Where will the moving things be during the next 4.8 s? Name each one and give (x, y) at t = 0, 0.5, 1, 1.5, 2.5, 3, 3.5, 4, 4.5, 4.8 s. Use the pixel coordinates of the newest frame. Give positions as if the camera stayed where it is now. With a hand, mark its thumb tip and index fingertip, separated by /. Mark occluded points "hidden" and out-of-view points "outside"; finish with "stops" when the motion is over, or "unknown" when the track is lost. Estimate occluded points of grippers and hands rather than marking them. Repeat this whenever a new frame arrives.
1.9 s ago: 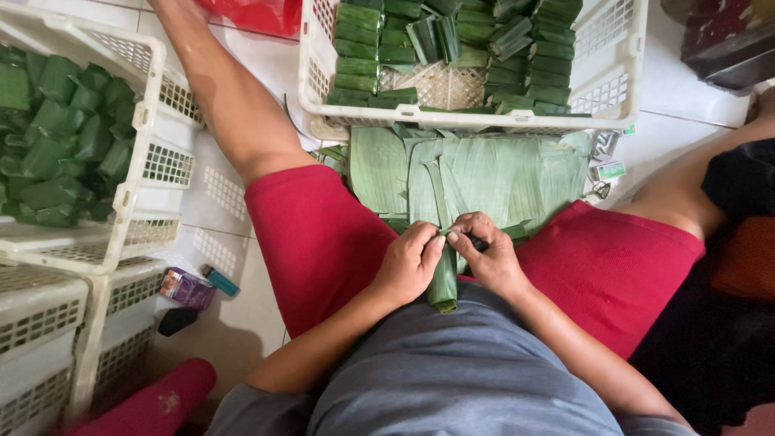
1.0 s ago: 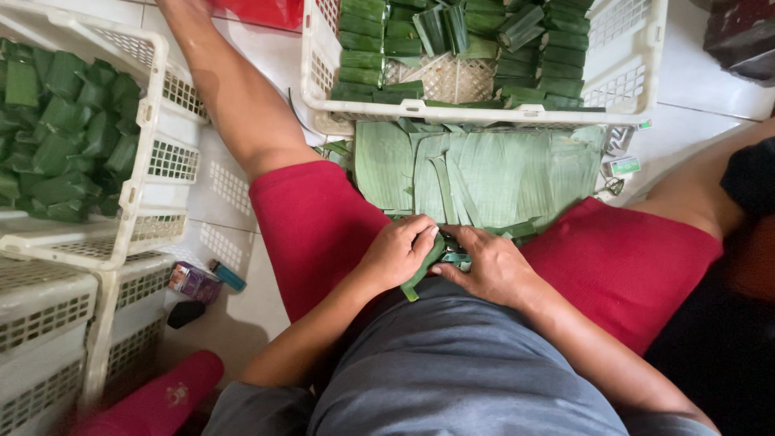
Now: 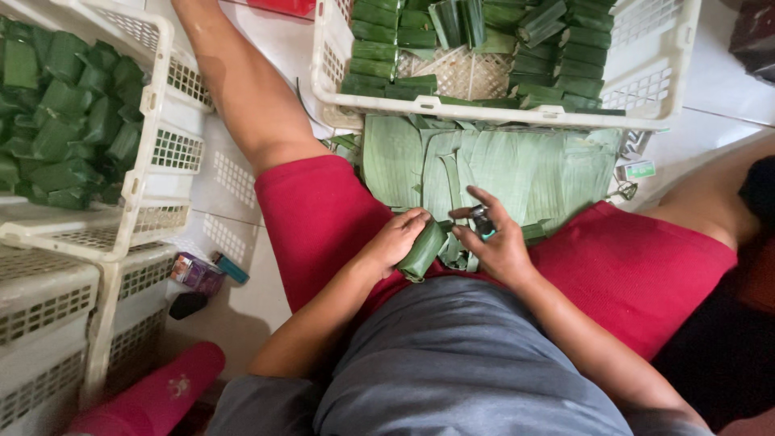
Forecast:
folded banana leaf parcel: (423, 249) (420, 248) (422, 228) (441, 186) stops
green metal stapler: (482, 223) (473, 223) (480, 222) (449, 246) (438, 217) (438, 228) (460, 208) (444, 250) (446, 253) (439, 253)
strip of staples: hidden hidden hidden hidden hidden hidden (633, 155) (484, 206) (475, 215) hidden
left hand: (424, 216)/(433, 221) (422, 211)/(438, 220) (413, 198)/(432, 201) (444, 253)/(445, 225) (438, 195)/(456, 193) (440, 198)/(459, 196) (456, 204)/(457, 226) (454, 241)/(474, 208) (457, 241)/(481, 213) (453, 227)/(470, 206)
right hand: (457, 231)/(469, 190) (452, 230)/(464, 192) (462, 228)/(476, 199) (452, 254)/(454, 206) (627, 125)/(634, 135) (643, 119)/(658, 120) (644, 160)/(649, 151) (490, 223)/(488, 212) (479, 232)/(475, 218) (482, 241)/(462, 222)

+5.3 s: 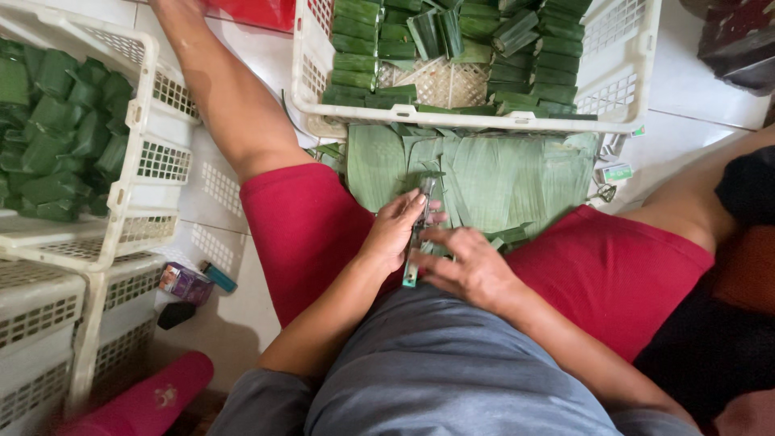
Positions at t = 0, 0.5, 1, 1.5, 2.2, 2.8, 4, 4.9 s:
folded banana leaf parcel: (420, 188) (420, 188) (420, 188) (428, 187) (435, 248) (418, 250) (418, 265) (216, 148)
green metal stapler: (419, 234) (447, 223) (475, 227) (494, 223) (474, 226) (454, 241) (445, 257) (469, 217)
left hand: (420, 203)/(428, 198) (434, 219)/(449, 213) (461, 244)/(465, 227) (446, 192)/(420, 162) (433, 220)/(446, 218) (417, 216)/(431, 221) (427, 237)/(432, 238) (308, 147)/(315, 135)
right hand: (430, 280)/(415, 258) (458, 222)/(465, 208) (478, 216)/(458, 209) (484, 220)/(490, 201) (453, 220)/(459, 215) (447, 248)/(445, 225) (435, 262)/(448, 243) (447, 220)/(424, 198)

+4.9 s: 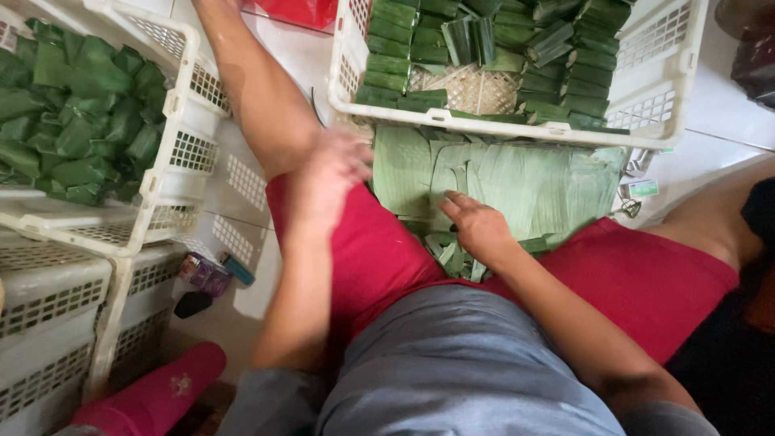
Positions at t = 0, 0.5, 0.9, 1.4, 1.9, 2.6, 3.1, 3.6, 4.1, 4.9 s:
folded banana leaf parcel: (246, 143) (118, 56) stops
green metal stapler: (488, 224) (500, 206) (495, 207) (478, 218) (484, 216) (509, 108) (527, 26) (496, 196) (485, 245) (483, 233)
pale banana leaf piece: (402, 171) (408, 172) (405, 179) (437, 200) (450, 199) (448, 207) (452, 199) (458, 179) (454, 196) (454, 198)
small banana leaf roll: (482, 41) (482, 41) (482, 41) (482, 41) (482, 41) (487, 49) (487, 34) (460, 211) (452, 221) (451, 214)
left hand: (335, 146)/(343, 134) (386, 163)/(373, 157) (367, 169)/(363, 163) (407, 195)/(403, 189) (444, 185)/(432, 195) (447, 193)/(452, 189) (446, 187)/(454, 183) (447, 175)/(463, 178) (454, 184)/(457, 178) (449, 197)/(459, 186)
right hand: (466, 226)/(443, 203) (504, 207)/(494, 185) (478, 196)/(478, 189) (459, 217)/(468, 209) (465, 216)/(466, 191) (475, 59)/(494, 43) (498, 43)/(508, 21) (473, 207)/(475, 194) (476, 229)/(475, 218) (457, 226)/(459, 203)

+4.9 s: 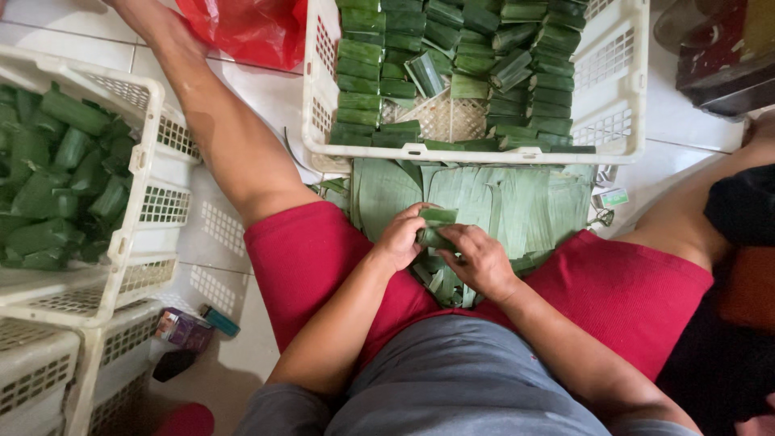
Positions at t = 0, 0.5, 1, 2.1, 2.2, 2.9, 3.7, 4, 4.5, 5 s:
green metal stapler: (469, 254) (466, 247) (496, 218) (486, 239) (483, 238) (462, 256) (492, 257) (483, 259) (467, 262) (475, 258)
pale banana leaf piece: (437, 223) (441, 243) (475, 216) hidden hidden hidden hidden hidden hidden hidden
banana leaf wrapper: (458, 194) (458, 194) (452, 212) (454, 241) (461, 246) (437, 251) (462, 281) (455, 285) (456, 303) (458, 306)
left hand: (431, 220)/(440, 209) (451, 250)/(446, 242) (422, 204)/(413, 201) (428, 231)/(432, 216) (441, 240)/(438, 216) (446, 246)/(440, 218) (457, 266)/(452, 243) (441, 228)/(442, 232) (439, 246)/(439, 241) (446, 260)/(437, 252)
right hand: (443, 250)/(442, 227) (453, 260)/(452, 234) (471, 212)/(476, 205) (459, 240)/(463, 223) (456, 244)/(456, 229) (439, 265)/(445, 233) (463, 237)/(461, 229) (452, 230)/(451, 232) (449, 260)/(452, 245) (452, 257)/(451, 249)

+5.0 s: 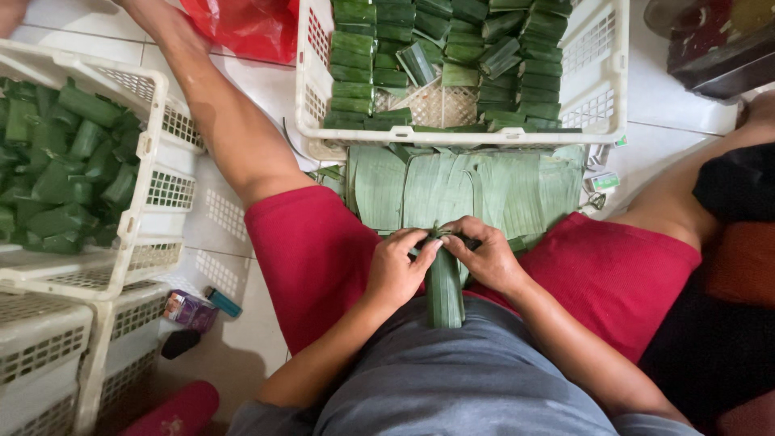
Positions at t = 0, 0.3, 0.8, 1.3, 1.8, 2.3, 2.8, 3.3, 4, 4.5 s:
green metal stapler: (467, 242) (475, 232) (449, 260) (448, 269) (448, 256) (500, 248) (495, 250) (465, 271) (469, 265) (482, 258)
banana leaf wrapper: (444, 281) (445, 274) (411, 284) (404, 300) (409, 288) (446, 215) (454, 276) (442, 292) (442, 293) (434, 280)
left hand: (437, 242)/(429, 235) (435, 226)/(439, 228) (426, 235)/(427, 241) (438, 252)/(428, 252) (433, 245)/(429, 251) (430, 229)/(438, 189) (456, 255)/(453, 244) (427, 265)/(434, 257) (440, 265)/(433, 261) (423, 246)/(438, 254)
right hand: (445, 241)/(444, 233) (448, 226)/(449, 227) (444, 264)/(443, 234) (437, 285)/(449, 251) (448, 264)/(446, 237) (475, 252)/(480, 220) (475, 248)/(475, 235) (448, 267)/(447, 253) (450, 263)/(452, 252) (456, 253)/(454, 251)

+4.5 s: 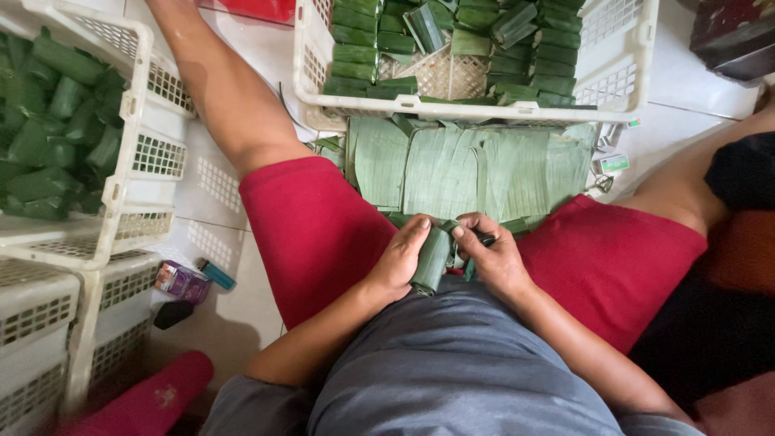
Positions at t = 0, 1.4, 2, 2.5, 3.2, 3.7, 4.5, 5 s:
green metal stapler: (482, 239) (447, 221) (435, 196) (475, 209) (506, 219) (505, 233) (589, 201) (620, 211)
banana leaf wrapper: (432, 259) (343, 218) (37, 86) stops
dark green banana leaf sheet: hidden hidden (445, 167) (446, 193) (449, 200) (434, 200) (447, 180) (466, 177)
bright green banana leaf sheet: hidden hidden hidden (458, 191) (468, 189) (463, 193) (530, 174) (559, 185)
left hand: (423, 224)/(438, 233) (335, 187)/(342, 190) (352, 192)/(359, 183) (428, 193)/(432, 185) (422, 193)/(431, 195) (412, 192)/(425, 177) (430, 186)/(426, 174) (434, 173)/(423, 145)
right hand: (456, 233)/(454, 230) (430, 226)/(434, 210) (423, 203)/(428, 167) (450, 212)/(449, 213) (482, 212)/(482, 219) (485, 212)/(476, 200) (582, 189)/(582, 182) (608, 197)/(614, 189)

